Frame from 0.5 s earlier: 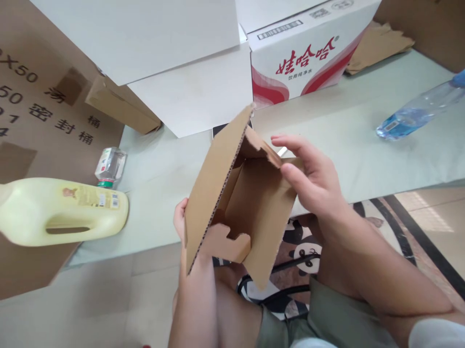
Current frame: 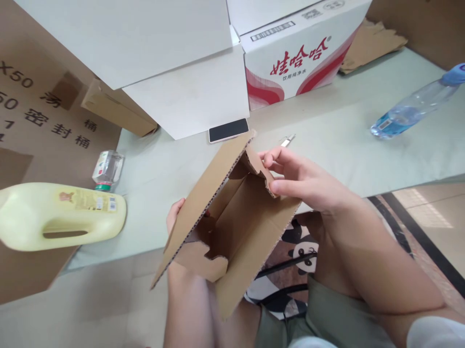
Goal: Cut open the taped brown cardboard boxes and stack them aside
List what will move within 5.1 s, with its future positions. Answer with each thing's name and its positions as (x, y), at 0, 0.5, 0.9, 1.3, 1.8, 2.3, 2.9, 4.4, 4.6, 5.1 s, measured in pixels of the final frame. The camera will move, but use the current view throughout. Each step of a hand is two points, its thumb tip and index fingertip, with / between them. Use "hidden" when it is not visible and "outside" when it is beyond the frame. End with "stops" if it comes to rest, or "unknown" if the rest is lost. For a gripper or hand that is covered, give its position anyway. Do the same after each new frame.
small brown cardboard box: (227, 217) (232, 223) (233, 223) (236, 215) (233, 196) (235, 187) (230, 187) (219, 174) (217, 167) (218, 172)
right hand: (264, 188)/(264, 170) (263, 200)/(257, 173) (259, 190)/(252, 174) (256, 188)/(256, 172) (264, 168)/(265, 166) (268, 162)/(264, 162) (275, 183)/(261, 170) (250, 183)/(249, 169) (251, 182)/(252, 168) (252, 185)/(248, 167)

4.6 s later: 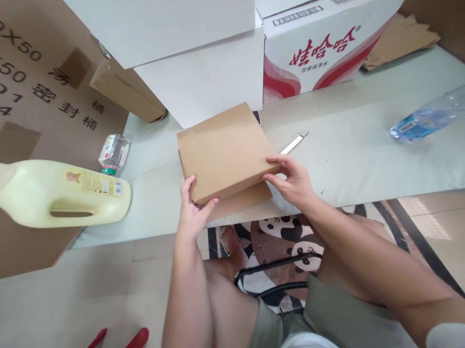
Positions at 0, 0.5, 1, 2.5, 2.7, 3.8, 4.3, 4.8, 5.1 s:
small brown cardboard box: (227, 158) (228, 163) (227, 163) (228, 164) (228, 165) (228, 165) (229, 165) (228, 165) (215, 157)
left hand: (218, 198)/(194, 176) (213, 191)/(191, 177) (211, 192)/(188, 177) (210, 193)/(188, 178) (211, 193)/(188, 178) (211, 194)/(189, 178) (211, 193)/(189, 178) (212, 193)/(189, 178) (194, 187)/(172, 177)
right hand: (262, 175)/(264, 161) (263, 178)/(260, 159) (262, 184)/(259, 157) (262, 185)/(258, 156) (262, 185)/(258, 157) (262, 183)/(258, 157) (262, 184)/(259, 158) (262, 183)/(258, 158) (265, 178)/(263, 151)

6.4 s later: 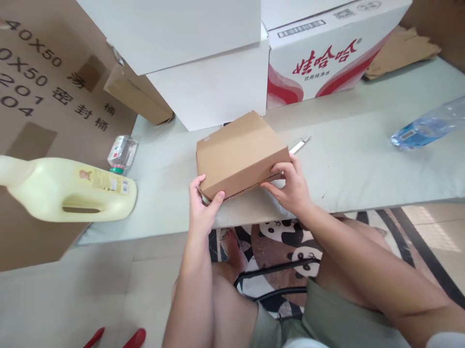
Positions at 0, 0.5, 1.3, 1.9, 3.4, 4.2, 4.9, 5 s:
left hand: (223, 192)/(204, 178) (232, 200)/(202, 177) (232, 197)/(204, 176) (231, 197)/(203, 176) (226, 195)/(202, 177) stops
right hand: (262, 183)/(270, 172) (261, 185)/(269, 172) (263, 180)/(271, 173) (264, 181)/(269, 173) (265, 180)/(270, 174) (271, 179)/(270, 176) stops

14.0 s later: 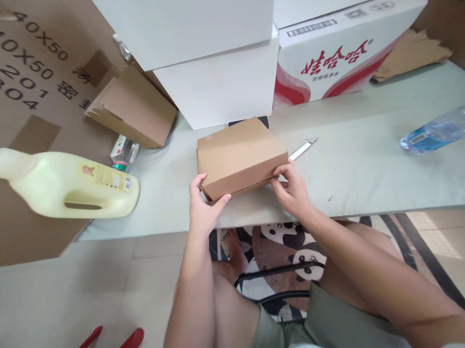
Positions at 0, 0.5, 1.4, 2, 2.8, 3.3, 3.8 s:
right hand: (274, 182)/(274, 178) (274, 182)/(274, 178) (274, 181)/(274, 177) (274, 182)/(274, 178) (273, 182)/(274, 178) (273, 183)/(275, 174) (284, 170)/(291, 155)

